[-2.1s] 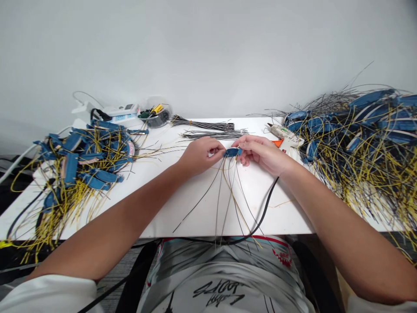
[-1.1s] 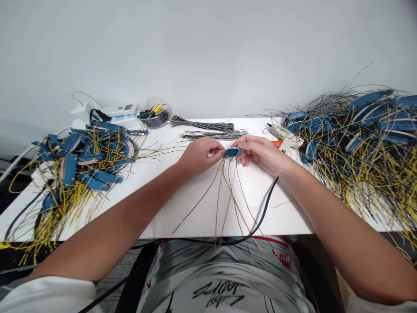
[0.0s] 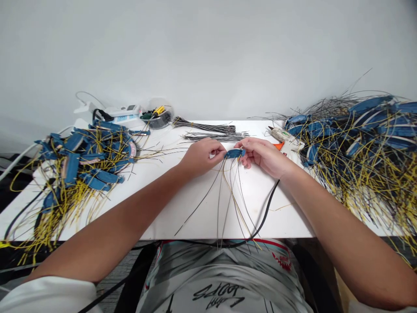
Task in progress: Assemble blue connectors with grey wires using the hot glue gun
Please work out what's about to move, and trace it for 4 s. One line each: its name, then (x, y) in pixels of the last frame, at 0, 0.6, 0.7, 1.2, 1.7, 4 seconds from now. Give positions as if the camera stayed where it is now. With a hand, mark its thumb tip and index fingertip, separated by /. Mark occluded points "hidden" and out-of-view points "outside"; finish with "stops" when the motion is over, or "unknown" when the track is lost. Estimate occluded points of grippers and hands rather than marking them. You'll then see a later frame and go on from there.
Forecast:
left hand: (223, 154)/(222, 157) (223, 152)/(223, 156) (224, 152)/(223, 156) (222, 152)/(222, 157) (224, 151)/(222, 157) (222, 152)/(222, 146)
right hand: (242, 144)/(236, 148) (240, 145)/(235, 144) (241, 144)/(235, 144) (242, 141)/(238, 143) (244, 141)/(239, 142) (174, 96)/(183, 98)

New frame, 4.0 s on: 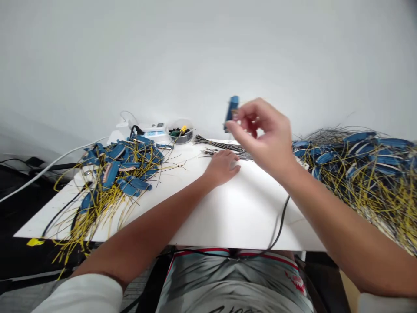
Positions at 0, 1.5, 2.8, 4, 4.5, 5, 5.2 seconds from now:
blue connector with yellow wires: (231, 113) (243, 157) (245, 165) (248, 161) stops
left hand: (239, 166)/(238, 162) (238, 160)/(236, 160) (251, 166)/(244, 164) (248, 165)/(248, 158) (247, 163)/(247, 155) (250, 170)/(248, 155) (245, 161)/(240, 170)
right hand: (229, 126)/(232, 127) (254, 161)/(254, 162) (259, 161)/(257, 164) (257, 160)/(259, 167) (254, 163)/(259, 173) (255, 162)/(252, 169) (252, 165)/(251, 173)

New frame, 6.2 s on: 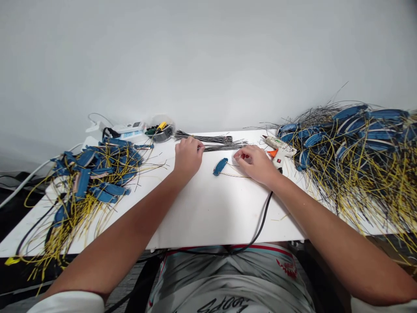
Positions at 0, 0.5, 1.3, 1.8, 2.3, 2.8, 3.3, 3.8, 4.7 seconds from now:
small bunch of thin grey wires: hidden hidden hidden hidden (247, 138) (239, 152) (233, 156) (240, 149) (238, 152)
left hand: (202, 146)/(202, 149) (226, 157)/(230, 153) (219, 155)/(216, 158) (227, 161)/(224, 160) (217, 153)/(214, 163) (212, 150)/(215, 157) (215, 151)/(213, 160) (215, 160)/(217, 157) (219, 150)/(218, 148)
right hand: (238, 159)/(236, 162) (231, 157)/(226, 154) (239, 148)/(237, 153) (231, 158)/(233, 165) (249, 143)/(249, 152) (241, 151)/(243, 159) (232, 157)/(237, 167) (241, 147)/(242, 156) (238, 150)/(240, 160)

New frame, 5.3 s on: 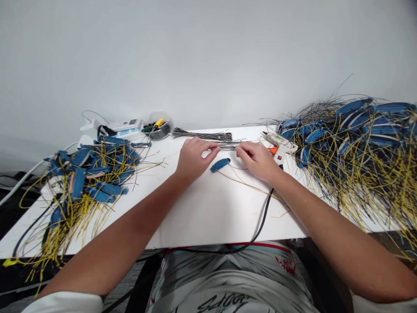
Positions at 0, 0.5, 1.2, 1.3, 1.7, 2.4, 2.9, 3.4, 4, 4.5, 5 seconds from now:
left hand: (218, 149)/(218, 148) (217, 150)/(217, 153) (217, 148)/(216, 149) (214, 147)/(216, 142) (221, 151)/(221, 150) (221, 155)/(222, 156) stops
right hand: (237, 150)/(240, 160) (236, 151)/(239, 161) (237, 151)/(242, 161) (238, 151)/(244, 161) (243, 151)/(252, 158) stops

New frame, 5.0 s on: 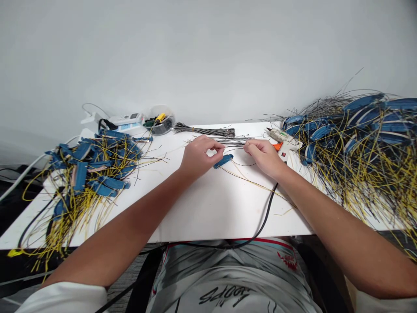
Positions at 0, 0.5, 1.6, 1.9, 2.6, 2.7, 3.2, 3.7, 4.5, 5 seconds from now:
left hand: (220, 149)/(223, 150) (221, 149)/(223, 151) (218, 141)/(223, 142) (223, 149)/(222, 152) (222, 143)/(219, 150) (221, 143)/(219, 150) (219, 140)/(223, 150) (221, 142)/(220, 152) stops
right hand: (245, 148)/(255, 155) (246, 148)/(255, 155) (247, 147)/(250, 155) (246, 147)/(250, 156) (244, 149)/(247, 158) (244, 150)/(247, 158) (245, 149)/(247, 157) (245, 150)/(247, 158) stops

